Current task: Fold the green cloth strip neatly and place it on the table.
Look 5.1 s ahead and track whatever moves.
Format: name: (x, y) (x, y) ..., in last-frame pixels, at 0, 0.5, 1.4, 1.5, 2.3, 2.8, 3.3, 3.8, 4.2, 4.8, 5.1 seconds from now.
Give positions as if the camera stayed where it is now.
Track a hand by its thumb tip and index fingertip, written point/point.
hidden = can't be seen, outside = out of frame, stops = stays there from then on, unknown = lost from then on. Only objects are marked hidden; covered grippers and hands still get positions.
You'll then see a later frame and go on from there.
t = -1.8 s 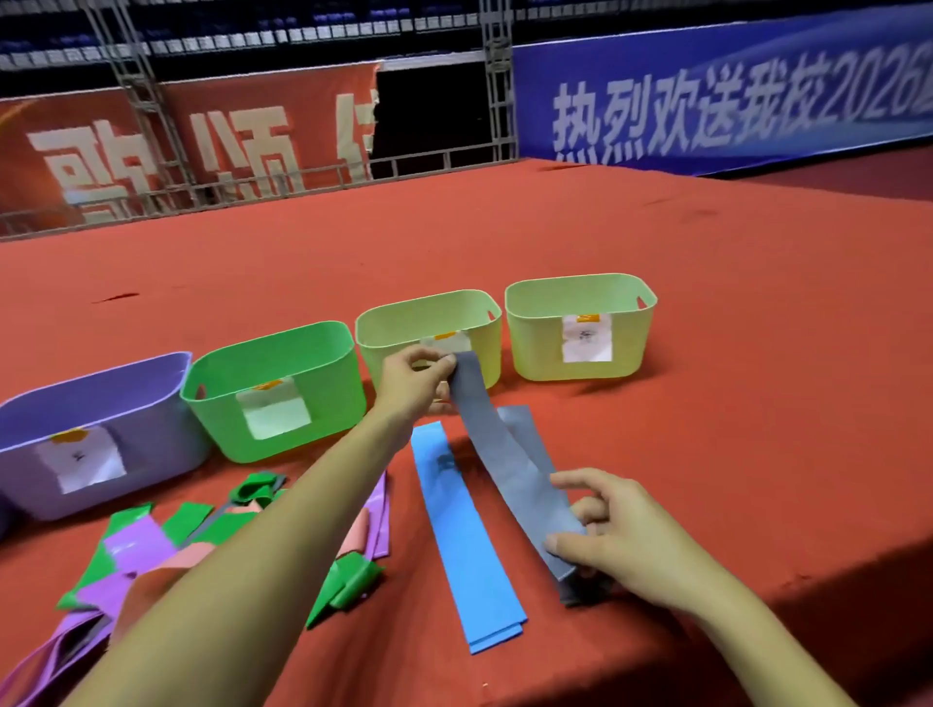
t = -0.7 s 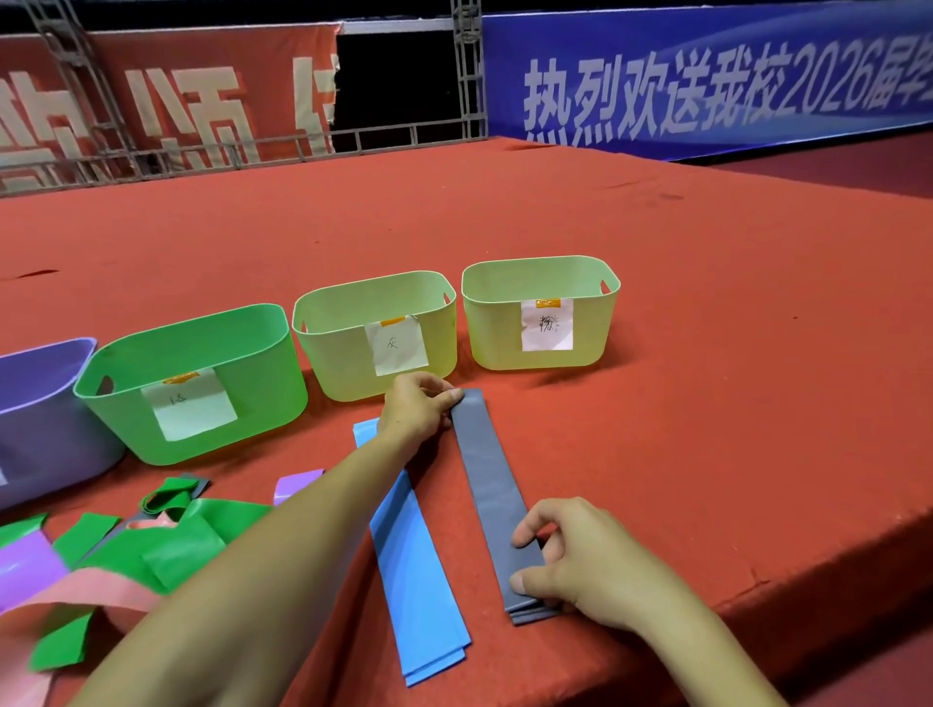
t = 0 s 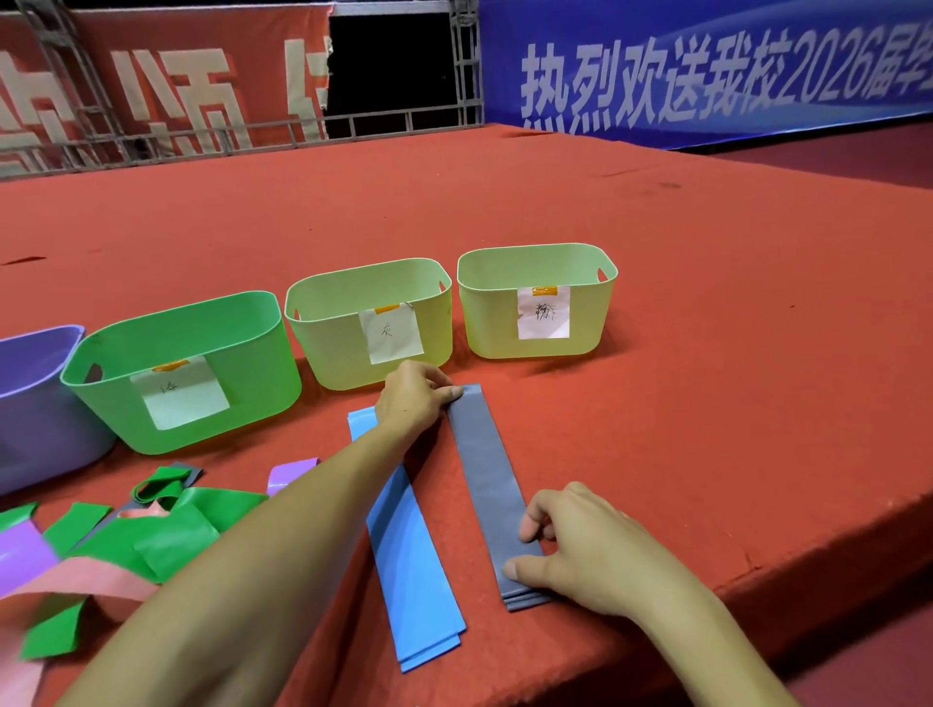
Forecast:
gray strip: (117, 515) (117, 515) (117, 515) (117, 515) (117, 515) (122, 522) outside (103, 475) (88, 461) outside outside
bunch of purple strips: (22, 557) (22, 557) (22, 557) (22, 557) (22, 557) (22, 557) outside outside (3, 676) (9, 643) (9, 643)
left hand: (463, 391)/(451, 395) (455, 375)/(449, 380) outside outside (71, 552)/(37, 559) (80, 546)/(62, 557) outside outside/(2, 496) (34, 618)/(37, 534) outside outside
right hand: (503, 564)/(528, 536) (498, 482)/(521, 495) (110, 569)/(123, 570) (87, 576)/(98, 583) (60, 607)/(95, 567) (75, 592)/(113, 574) (61, 587)/(92, 557) (62, 519)/(108, 431) (81, 467)/(108, 449) outside/(25, 509) (17, 582)/(21, 568)

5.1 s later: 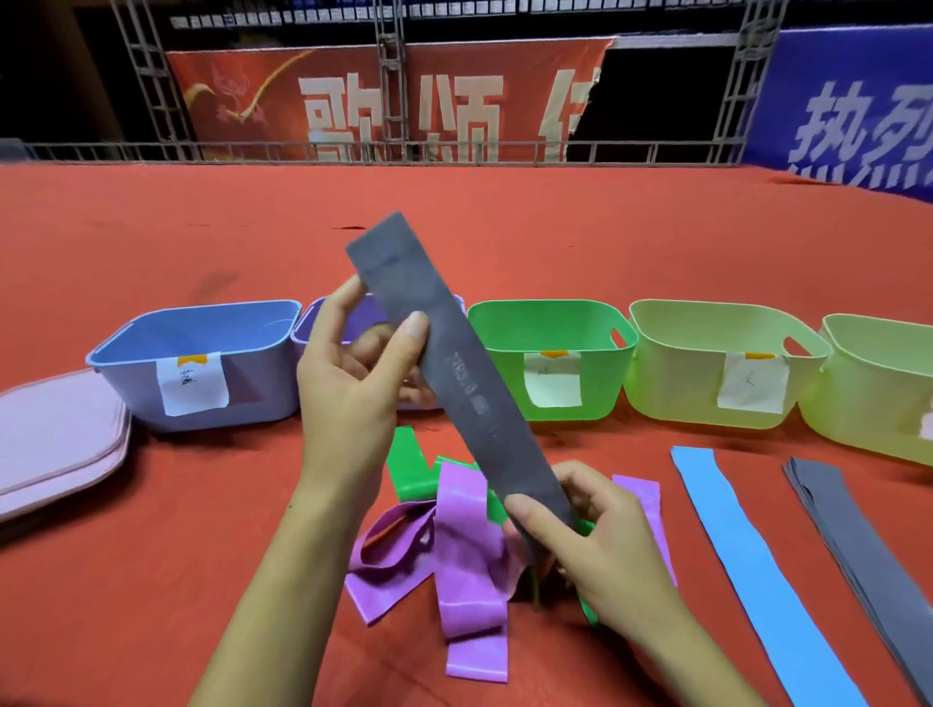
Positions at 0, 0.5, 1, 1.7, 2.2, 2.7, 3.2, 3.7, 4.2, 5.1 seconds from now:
gray strip: (462, 376) (500, 449) (823, 522) (900, 587) (890, 603) (887, 602) (885, 592) stops
green strip: (582, 548) (582, 548) (582, 548) (582, 548) (582, 548) (582, 548) (582, 548) (582, 548) (582, 548) (575, 433)
left hand: (413, 326)/(388, 282) (393, 333)/(394, 336) (711, 359)/(707, 350) (810, 443)/(814, 445) (810, 458)/(813, 461) (804, 467)/(807, 463) (833, 462)/(827, 450) (688, 486)/(689, 484) (523, 501)/(525, 492) (530, 462)/(538, 453)
right hand: (513, 506)/(523, 498) (590, 552)/(576, 495) outside/(913, 600) outside outside outside outside (750, 544)/(756, 531) (556, 524)/(571, 479) (633, 452)/(630, 437)

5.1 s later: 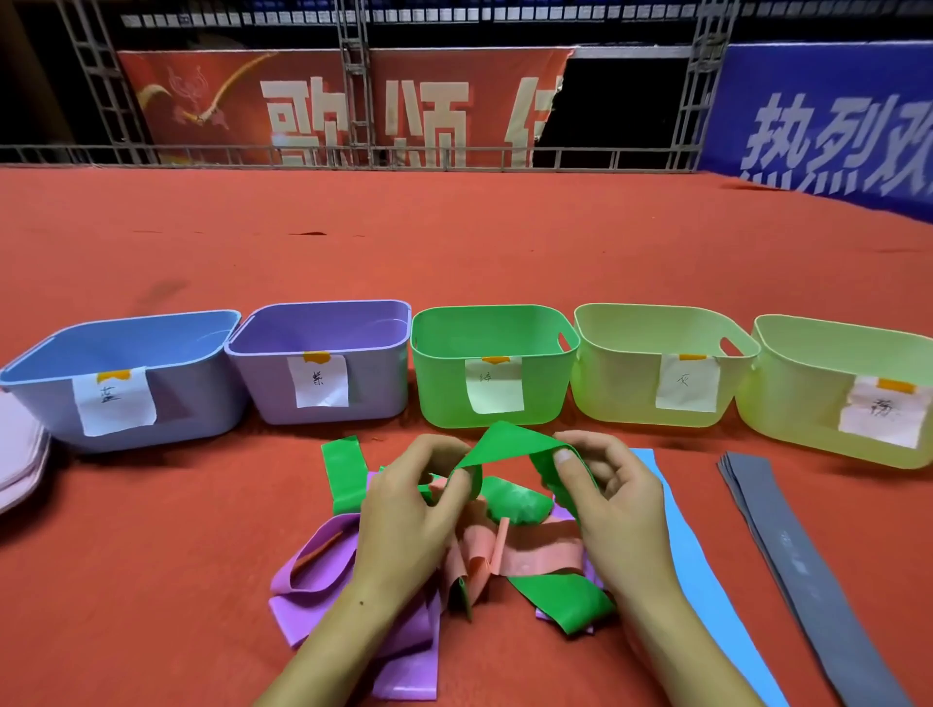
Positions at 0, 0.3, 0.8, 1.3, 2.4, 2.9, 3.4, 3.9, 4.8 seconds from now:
green strip: (510, 440) (519, 445) (534, 482) (675, 506) outside outside stops
green strip: (561, 595) (561, 595) (561, 595) (561, 595) (561, 595) (561, 595) (561, 595) (561, 595) (539, 505)
left hand: (462, 472)/(470, 462) (471, 467)/(463, 471) (451, 463)/(433, 476) (552, 405)/(556, 409) (830, 467)/(824, 466) (856, 469)/(842, 463) (817, 496)/(820, 504) (523, 520)/(521, 517) (537, 483)/(551, 477)
right hand: (563, 457)/(560, 443) (575, 455)/(573, 452) (622, 504)/(624, 495) (761, 564)/(760, 554) outside outside (849, 545)/(864, 545) (561, 542)/(587, 539) (565, 544)/(557, 512)

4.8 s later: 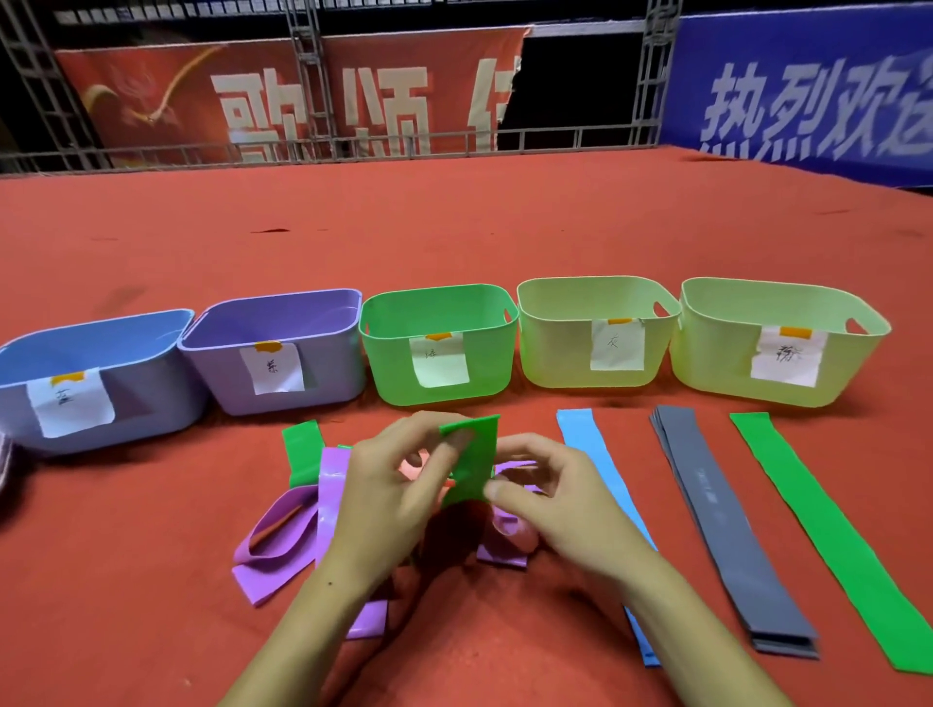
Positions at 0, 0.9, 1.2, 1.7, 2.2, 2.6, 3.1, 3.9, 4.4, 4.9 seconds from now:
green strip: (469, 459) (446, 418) (524, 417) (750, 456) (830, 516) (834, 526) (829, 533) (812, 500) stops
green strip: hidden hidden hidden hidden hidden hidden hidden hidden (426, 545) (382, 435)
left hand: (458, 436)/(469, 430) (361, 287)/(378, 318) (452, 278)/(460, 289) (665, 315)/(672, 317) (742, 391)/(745, 392) (757, 406)/(750, 408) (751, 412)/(737, 411) (752, 407)/(727, 419) (494, 420)/(483, 420) (387, 412)/(375, 417)
right hand: (488, 488)/(480, 462) (483, 482)/(494, 442) (568, 504)/(566, 437) (804, 554)/(804, 490) (892, 610)/(887, 577) (901, 618)/(891, 585) (891, 631)/(885, 590) (805, 486)/(811, 497) (546, 454)/(547, 462) (435, 452)/(433, 461)

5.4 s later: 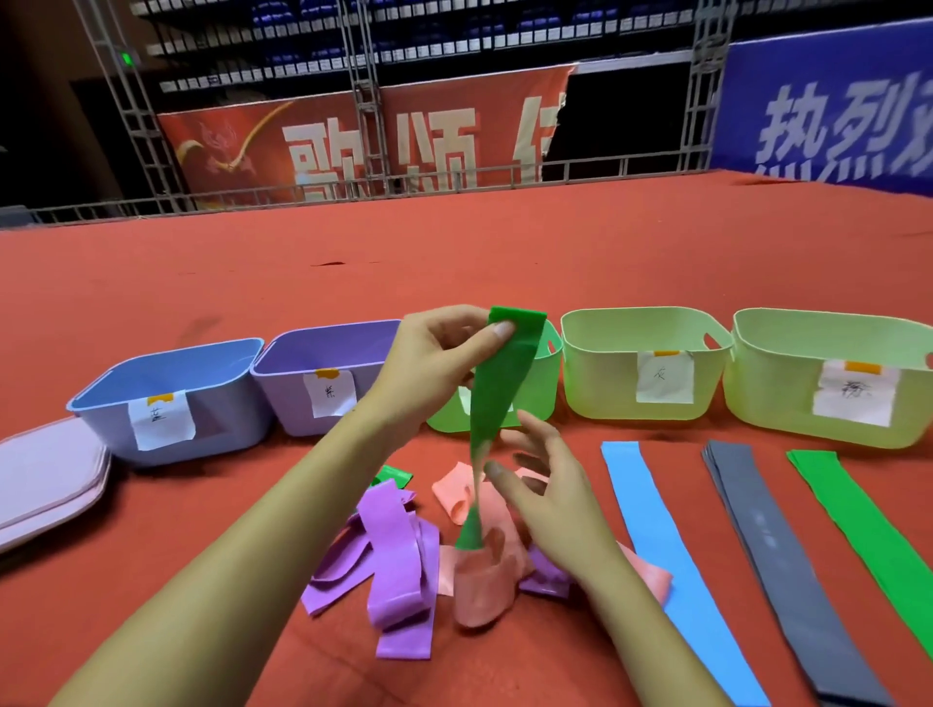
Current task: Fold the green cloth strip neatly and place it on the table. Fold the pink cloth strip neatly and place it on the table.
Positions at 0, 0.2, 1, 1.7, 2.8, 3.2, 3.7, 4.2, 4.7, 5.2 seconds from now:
green strip: (491, 408) (523, 389) (707, 456) (914, 553) (908, 589) (884, 547) stops
green strip: (391, 477) (391, 477) (391, 477) (391, 477) (391, 477) (391, 477) (391, 477) (391, 477) (364, 481) (382, 435)
left hand: (501, 329)/(511, 336) (518, 300)/(525, 303) (618, 317)/(610, 316) (804, 417)/(789, 415) (819, 460)/(799, 449) (824, 442)/(804, 450) (654, 452)/(639, 466) (385, 433)/(376, 443) (354, 464)/(342, 443) (331, 410)/(327, 405)
right hand: (490, 467)/(516, 414) (492, 484)/(496, 451) (733, 568)/(713, 547) outside outside outside (683, 508)/(690, 515) (454, 474)/(457, 479) (389, 474)/(400, 461) (445, 416)/(447, 416)

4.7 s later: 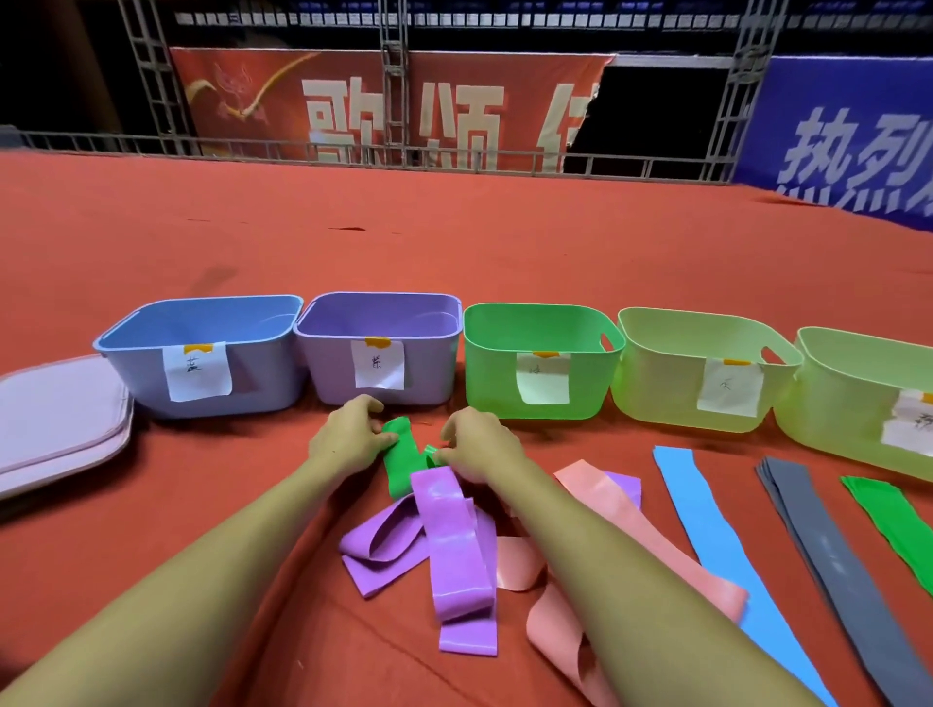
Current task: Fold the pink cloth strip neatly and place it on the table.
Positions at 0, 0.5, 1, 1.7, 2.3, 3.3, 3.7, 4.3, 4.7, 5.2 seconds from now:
green strip: (404, 459) (441, 414) (581, 438) outside outside outside stops
pink strip: (649, 536) (649, 536) (649, 536) (649, 536) (649, 536) (649, 536) (649, 536) (610, 505) (586, 535) (602, 443)
purple strip: (624, 490) (624, 490) (624, 490) (624, 490) (624, 490) (624, 490) (624, 490) (586, 532) (485, 432) (510, 448)
bunch of pink strips: (542, 598) (542, 598) (542, 598) (542, 598) (542, 598) (542, 598) (542, 598) (551, 582) (481, 487) (495, 506)
left hand: (393, 440)/(379, 416) (385, 382)/(382, 376) (523, 353)/(520, 324) (837, 378)/(834, 374) (876, 465)/(872, 466) (930, 498)/(895, 507) (702, 529)/(668, 526) (578, 530)/(560, 531) (436, 416)/(436, 415) (492, 446)/(478, 401)
right hand: (435, 455)/(445, 443) (510, 402)/(513, 402) (687, 473)/(689, 463) outside outside outside (722, 552)/(736, 546) (642, 536)/(641, 518) (595, 475)/(581, 469) (622, 454)/(610, 409)

